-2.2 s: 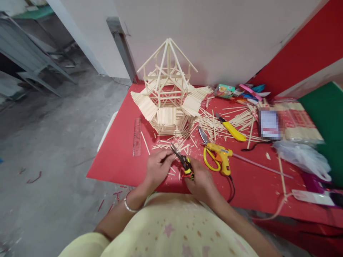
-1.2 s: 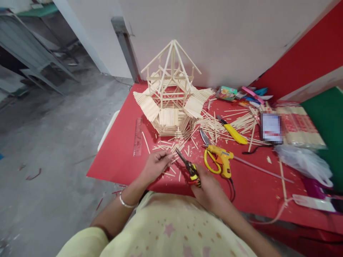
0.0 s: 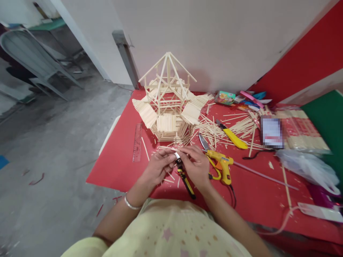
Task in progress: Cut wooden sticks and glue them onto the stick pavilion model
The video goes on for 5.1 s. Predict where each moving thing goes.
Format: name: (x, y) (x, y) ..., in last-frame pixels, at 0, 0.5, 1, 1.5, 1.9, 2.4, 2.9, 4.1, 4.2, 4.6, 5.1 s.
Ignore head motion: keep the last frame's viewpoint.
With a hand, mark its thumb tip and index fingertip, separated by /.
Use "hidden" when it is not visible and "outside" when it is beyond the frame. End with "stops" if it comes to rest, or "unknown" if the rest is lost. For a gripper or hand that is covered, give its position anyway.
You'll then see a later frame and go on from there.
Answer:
scissors with yellow and red handles: (207, 153) (207, 153) (207, 153) (207, 153) (204, 158) (209, 162) (190, 168) (191, 171) (191, 171) (192, 170) (203, 182)
yellow hot glue gun: (222, 162) (222, 162) (221, 160) (237, 160) stops
short wooden stick: (174, 150) (175, 159) (177, 163) (178, 159) (180, 157) (181, 153) (180, 161) (178, 161) (178, 161) (178, 157) (178, 154)
left hand: (176, 157)/(175, 153) (176, 154)/(171, 157) (178, 158)/(179, 161) (215, 171)/(212, 172) (207, 173)/(206, 175) (181, 153)/(180, 156) (181, 154)/(179, 156) (178, 156)/(177, 158) (178, 156)/(177, 159) (178, 153)/(178, 158) (184, 157)/(177, 155)
right hand: (181, 152)/(177, 150) (186, 164)/(183, 157) (222, 165)/(227, 159) (240, 171)/(246, 165) (219, 168)/(222, 159) (204, 174)/(212, 156) (190, 173)/(193, 159) (190, 173)/(192, 161) (189, 173)/(192, 161) (192, 173)/(194, 163) (229, 172)/(233, 164)

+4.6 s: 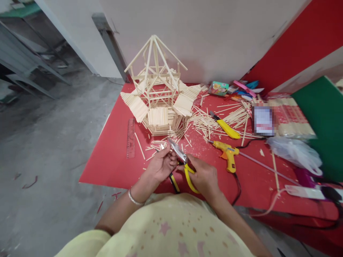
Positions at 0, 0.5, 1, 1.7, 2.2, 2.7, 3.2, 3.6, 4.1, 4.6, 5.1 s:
scissors with yellow and red handles: (185, 162) (195, 172) stops
yellow hot glue gun: (228, 151) (228, 151) (240, 148) (184, 109) (170, 107) (170, 105) (170, 105) (173, 111) stops
short wooden stick: (171, 150) (171, 147) (159, 142) (143, 123) (145, 119) (145, 118) (144, 121) (144, 127) (145, 128) (146, 128) (146, 124)
left hand: (172, 146)/(171, 151) (176, 150)/(170, 148) (161, 144)/(162, 145) (146, 125)/(146, 128) (148, 120)/(147, 126) (148, 121)/(146, 128) (148, 123)/(148, 129) (146, 131)/(146, 133) (144, 133)/(145, 136) (145, 133)/(147, 135) (147, 127)/(147, 130)
right hand: (186, 165)/(188, 155) (222, 161)/(225, 153) (233, 158)/(243, 154) (174, 125)/(194, 111) (172, 119)/(183, 105) (173, 118)/(182, 106) (174, 119)/(182, 107) (175, 123)/(183, 112) (175, 126)/(182, 115) (175, 126)/(183, 114) (176, 123)/(184, 111)

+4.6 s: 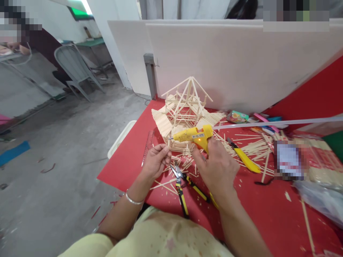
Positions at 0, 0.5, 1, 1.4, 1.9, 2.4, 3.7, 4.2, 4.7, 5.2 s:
yellow hot glue gun: (197, 135) (197, 134) (195, 129) (194, 128) (194, 127) (195, 134) (195, 135) (196, 131) stops
short wooden stick: (170, 143) (170, 140) (171, 137) stops
left hand: (169, 148)/(168, 149) (171, 143)/(169, 145) (171, 141)/(169, 144) stops
right hand: (197, 147)/(206, 138) (198, 144)/(207, 135) (198, 141)/(205, 132) (196, 139)/(204, 130) (196, 139)/(203, 131) (198, 145)/(205, 136) (198, 147)/(205, 138) (197, 143)/(206, 133) stops

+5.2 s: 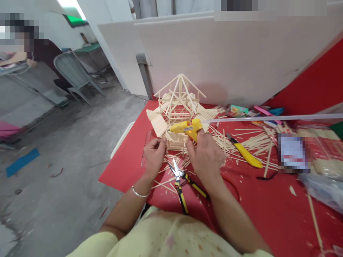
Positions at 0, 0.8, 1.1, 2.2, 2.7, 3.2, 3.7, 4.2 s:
left hand: (165, 139)/(165, 148) (166, 138)/(165, 147) (165, 139)/(166, 145) (165, 140)/(167, 142) stops

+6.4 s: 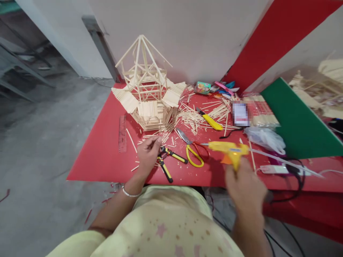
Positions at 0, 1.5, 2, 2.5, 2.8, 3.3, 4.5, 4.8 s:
black and yellow cutting pliers: (165, 156) (165, 156) (165, 156) (165, 156) (162, 152) (162, 149) (161, 160) (161, 160)
yellow hot glue gun: (232, 151) (205, 152) stops
short wooden stick: (160, 138) (137, 142) (136, 144) (148, 159) (147, 158) (147, 163) (144, 145) (140, 130)
left hand: (160, 140)/(162, 139) (134, 144)/(137, 144) (135, 145)/(139, 145) (145, 161)/(145, 162) (141, 159)/(142, 162) (144, 162)/(146, 161) (143, 146)/(143, 146) (138, 128)/(139, 131)

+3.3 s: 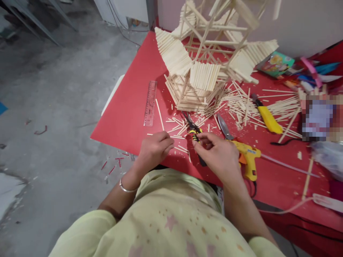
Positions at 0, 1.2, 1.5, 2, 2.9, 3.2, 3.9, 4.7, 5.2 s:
black and yellow cutting pliers: (195, 135) (188, 146) stops
short wooden stick: (176, 147) (184, 128) (194, 106) (195, 92) (194, 91) (192, 89) (188, 80) stops
left hand: (173, 145)/(174, 143) (183, 128)/(181, 128) (193, 102)/(189, 107) (194, 86)/(188, 93) (192, 89)/(188, 101) (191, 88)/(189, 101) (183, 91)/(184, 83) stops
right hand: (195, 141)/(198, 137) (190, 131)/(186, 129) (199, 115)/(200, 107) (199, 104)/(201, 96) (193, 98)/(201, 66) (197, 102)/(196, 86) (197, 88)/(195, 76) (194, 88)/(197, 70) (192, 88)/(192, 75)

